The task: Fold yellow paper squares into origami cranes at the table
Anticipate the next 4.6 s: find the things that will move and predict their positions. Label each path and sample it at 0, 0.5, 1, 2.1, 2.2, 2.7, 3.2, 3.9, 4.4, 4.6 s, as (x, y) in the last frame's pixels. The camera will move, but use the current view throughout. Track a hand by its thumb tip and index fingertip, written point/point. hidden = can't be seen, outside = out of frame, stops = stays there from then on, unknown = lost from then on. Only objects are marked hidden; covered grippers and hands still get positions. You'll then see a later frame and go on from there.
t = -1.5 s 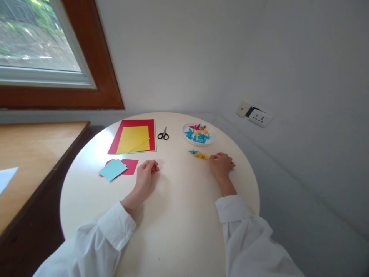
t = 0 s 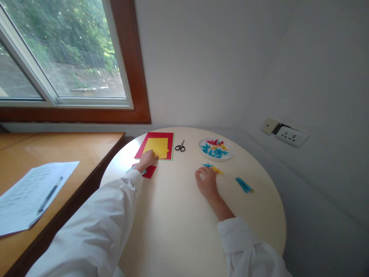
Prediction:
small yellow paper piece: hidden (161, 154) (161, 154) (159, 152) (160, 152) (162, 150) (183, 176) (185, 182) (189, 184) (189, 185)
right hand: (197, 171)/(195, 175) (196, 172)/(195, 175) (195, 172)/(194, 177) (194, 173)/(193, 178) (194, 173)/(193, 178) (194, 173)/(191, 174) (189, 182)/(184, 170) (192, 187)/(184, 181) (198, 190)/(189, 184) (199, 191)/(191, 184)

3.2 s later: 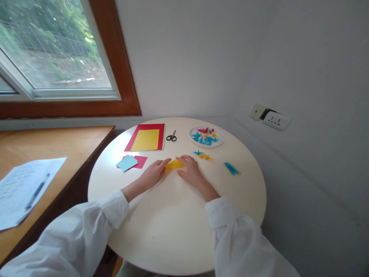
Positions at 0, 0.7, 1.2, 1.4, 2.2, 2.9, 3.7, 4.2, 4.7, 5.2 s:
small yellow paper piece: (175, 165) (177, 170) (180, 172) (180, 172) (183, 169) (182, 173) stops
left hand: (164, 168)/(171, 160) (175, 183)/(177, 177) (175, 186)/(179, 173) (169, 180)/(176, 177) (173, 186)/(178, 174) (173, 195)/(175, 187) (180, 216)/(186, 197) (180, 218)/(187, 198) stops
right hand: (181, 169)/(176, 158) (184, 174)/(176, 169) (189, 177)/(181, 171) (190, 177)/(183, 172) (183, 174)/(183, 178) stops

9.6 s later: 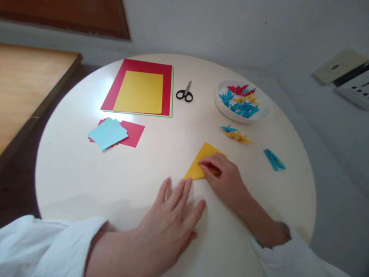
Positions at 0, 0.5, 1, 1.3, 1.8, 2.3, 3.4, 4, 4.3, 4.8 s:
small yellow paper piece: (201, 158) (201, 158) (201, 158) (201, 158) (204, 157) (204, 156) (208, 163) (205, 163) stops
left hand: (199, 229)/(203, 202) (200, 228)/(204, 202) (200, 227)/(204, 201) (200, 215)/(198, 183) (203, 205)/(197, 179) (202, 205)/(200, 174) (197, 198)/(196, 172) (185, 196)/(182, 174) (184, 193)/(182, 173) (183, 191)/(183, 176)
right hand: (204, 164)/(199, 166) (204, 164)/(199, 166) (203, 164)/(199, 166) (204, 164)/(198, 166) (202, 163)/(198, 165) (201, 165)/(196, 163) (204, 185)/(195, 174) (198, 186)/(191, 172) (198, 183)/(191, 170) (199, 183)/(193, 170)

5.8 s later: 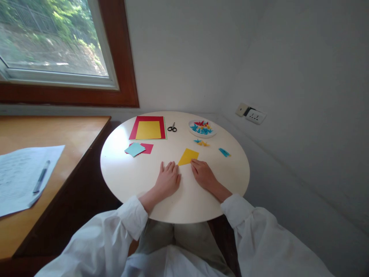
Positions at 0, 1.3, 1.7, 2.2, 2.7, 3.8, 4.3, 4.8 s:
small yellow paper piece: (188, 157) (184, 151) (182, 153) (182, 154) (181, 153) stops
left hand: (179, 173)/(178, 166) (174, 141)/(172, 147) (168, 135)/(170, 142) (176, 144)/(174, 148) (175, 143)/(173, 149) (175, 145)/(170, 142) (174, 156)/(175, 152) (174, 155)/(173, 159)
right hand: (192, 165)/(188, 163) (184, 144)/(185, 147) (183, 146)/(185, 149) (182, 147)/(184, 151) (183, 146)/(184, 150) (184, 152)/(181, 150) (184, 152)/(182, 155) (184, 153)/(185, 157)

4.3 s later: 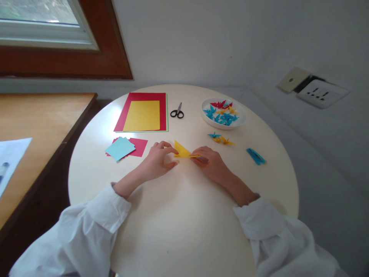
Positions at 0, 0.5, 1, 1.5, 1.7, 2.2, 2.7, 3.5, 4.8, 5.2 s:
left hand: (176, 162)/(178, 154) (176, 160)/(174, 165) (177, 159)/(171, 163) (176, 159)/(172, 161) (175, 159)/(171, 161) (176, 159)/(172, 161) (175, 160)/(172, 161) (176, 159)/(183, 161) stops

